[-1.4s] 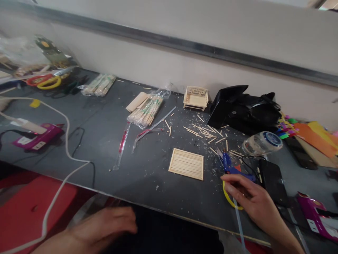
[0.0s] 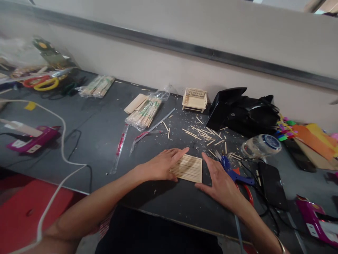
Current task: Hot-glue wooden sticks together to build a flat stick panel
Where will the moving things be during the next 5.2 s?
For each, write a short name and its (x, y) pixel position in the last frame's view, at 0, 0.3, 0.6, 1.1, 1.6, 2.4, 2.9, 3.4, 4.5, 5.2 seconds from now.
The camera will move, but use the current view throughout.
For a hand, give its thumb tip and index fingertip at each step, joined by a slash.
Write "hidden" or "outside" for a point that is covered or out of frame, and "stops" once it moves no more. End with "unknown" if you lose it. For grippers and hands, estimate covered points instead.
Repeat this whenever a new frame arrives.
left hand: (175, 180)/(189, 148) (176, 179)/(188, 147) (174, 179)/(189, 149) (175, 182)/(188, 150) (175, 183)/(190, 152) (175, 183)/(189, 152) (176, 186)/(187, 148) (172, 180)/(182, 144) (172, 178)/(181, 144) (169, 178)/(180, 146)
right hand: (198, 181)/(201, 152) (195, 175)/(194, 150) (193, 173)/(196, 150) (185, 184)/(191, 154) (186, 184)/(191, 155) (184, 185)/(189, 155) (183, 183)/(189, 154) (185, 182)/(190, 153) (184, 184)/(189, 155) (183, 186)/(189, 155)

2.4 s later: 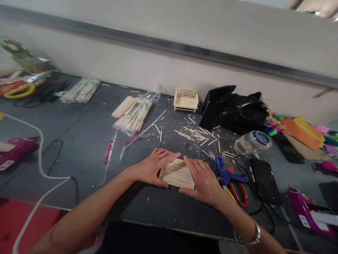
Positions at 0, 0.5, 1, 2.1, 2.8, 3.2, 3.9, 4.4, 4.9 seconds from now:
left hand: (169, 189)/(182, 155) (170, 192)/(180, 151) (166, 186)/(175, 147) (165, 184)/(174, 147) (162, 184)/(173, 149) (162, 155)/(166, 147) (142, 113)/(135, 111) (137, 109)/(138, 113) (126, 126)/(124, 125)

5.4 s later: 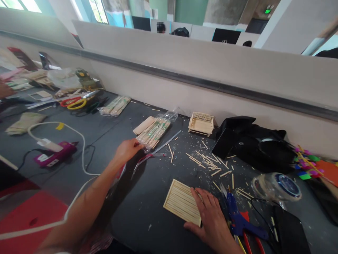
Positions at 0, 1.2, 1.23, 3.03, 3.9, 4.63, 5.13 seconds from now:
clear plastic bag: (171, 116) (171, 116) (171, 116) (173, 123) (176, 121) (176, 114) (176, 114)
left hand: (142, 145)/(139, 150) (150, 138)/(149, 130) (149, 138)/(148, 129) (144, 140)/(148, 139) stops
right hand: (183, 223)/(189, 189) (188, 223)/(193, 190) (190, 222)/(192, 190) (175, 116)/(178, 114) (183, 109)/(185, 108) (173, 121)/(176, 119) (172, 125)/(174, 125)

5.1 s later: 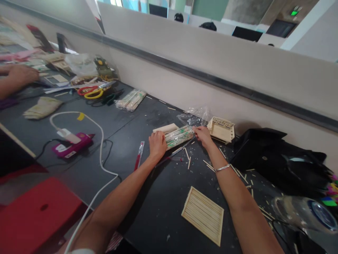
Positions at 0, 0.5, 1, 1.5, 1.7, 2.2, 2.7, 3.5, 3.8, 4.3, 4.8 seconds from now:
bundle of wrapped chopsticks: (177, 138) (176, 137) (175, 138) (167, 131) (171, 142) stops
wooden chopstick: hidden hidden (182, 145) (220, 159) (228, 183) (256, 219) hidden hidden (226, 184) (262, 200) (259, 228)
wooden chopstick: hidden hidden (182, 146) (219, 160) (226, 184) (256, 220) hidden hidden (225, 186) (261, 201) (257, 227)
clear and green chopstick wrapper: hidden hidden (183, 144) (223, 158) (229, 180) (225, 214) (195, 131) hidden hidden hidden hidden
clear and red chopstick wrapper: (139, 157) (139, 157) (139, 157) (139, 157) (141, 162) (147, 176) (154, 193) (233, 199) (231, 172) stops
left hand: (160, 141)/(164, 141) (160, 142)/(165, 140) (161, 142)/(165, 140) (162, 136)/(164, 131) (198, 159)/(200, 158) (223, 219)/(216, 227) (185, 138)/(184, 136) (191, 98)/(195, 97) (204, 175)/(207, 176) (203, 197)/(207, 197) (215, 215)/(223, 210)
right hand: (189, 128)/(191, 128) (187, 128)/(188, 127) (197, 127)/(196, 128) (248, 151)/(244, 155) (268, 178)/(258, 177) (229, 221)/(221, 215) unknown

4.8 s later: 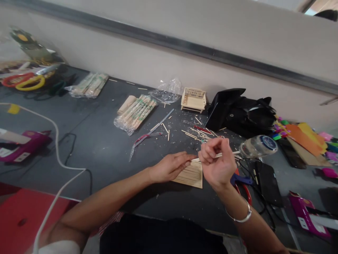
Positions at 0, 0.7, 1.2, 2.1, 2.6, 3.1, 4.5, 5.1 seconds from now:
wooden chopstick: (215, 156) (195, 154) (195, 146) (195, 158) stops
wooden chopstick: (215, 157) (191, 141) (175, 126) (192, 150) stops
left hand: (189, 164)/(197, 159) (180, 148)/(179, 152) (173, 134)/(173, 137) (176, 152)/(177, 155) (174, 154)/(175, 157) (173, 157)/(174, 159) (170, 154)/(174, 157) (184, 160)/(188, 152)
right hand: (226, 136)/(212, 148) (211, 153)/(209, 153) (210, 152)/(207, 155) (210, 159)/(205, 161) (212, 163)/(209, 168) (209, 161)/(207, 168) (202, 160)/(201, 165) (206, 160)/(202, 160)

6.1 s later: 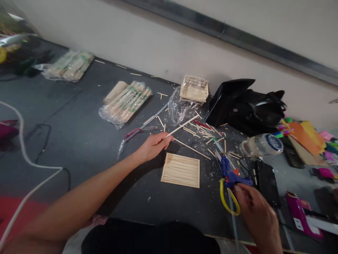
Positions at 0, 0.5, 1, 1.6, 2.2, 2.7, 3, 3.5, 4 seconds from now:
blue hot glue gun: (230, 175) (243, 172) (196, 166) (188, 164) stops
wooden chopstick: (180, 128) (181, 128) (182, 129) (184, 132) (185, 136) (183, 138) (172, 121) (173, 130) (173, 129)
left hand: (171, 138)/(172, 143) (171, 139)/(174, 143) (172, 139)/(172, 147) (173, 142)/(172, 149) (173, 145)/(171, 151) (169, 145)/(172, 147) (160, 142)/(168, 123) (164, 159)/(169, 155) (166, 157)/(168, 155)
right hand: (234, 187)/(235, 185) (240, 175)/(239, 159) (187, 171)/(191, 153) (182, 167)/(187, 160) (179, 167)/(184, 162) stops

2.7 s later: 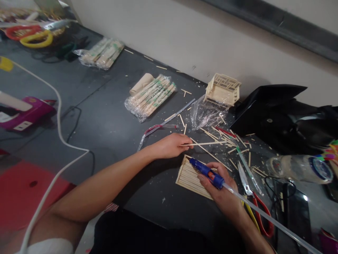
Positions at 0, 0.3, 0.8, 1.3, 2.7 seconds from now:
wooden chopstick: (205, 143) (195, 123) (195, 132) stops
left hand: (189, 147)/(191, 150) (179, 142)/(190, 124) (181, 161)/(186, 157) stops

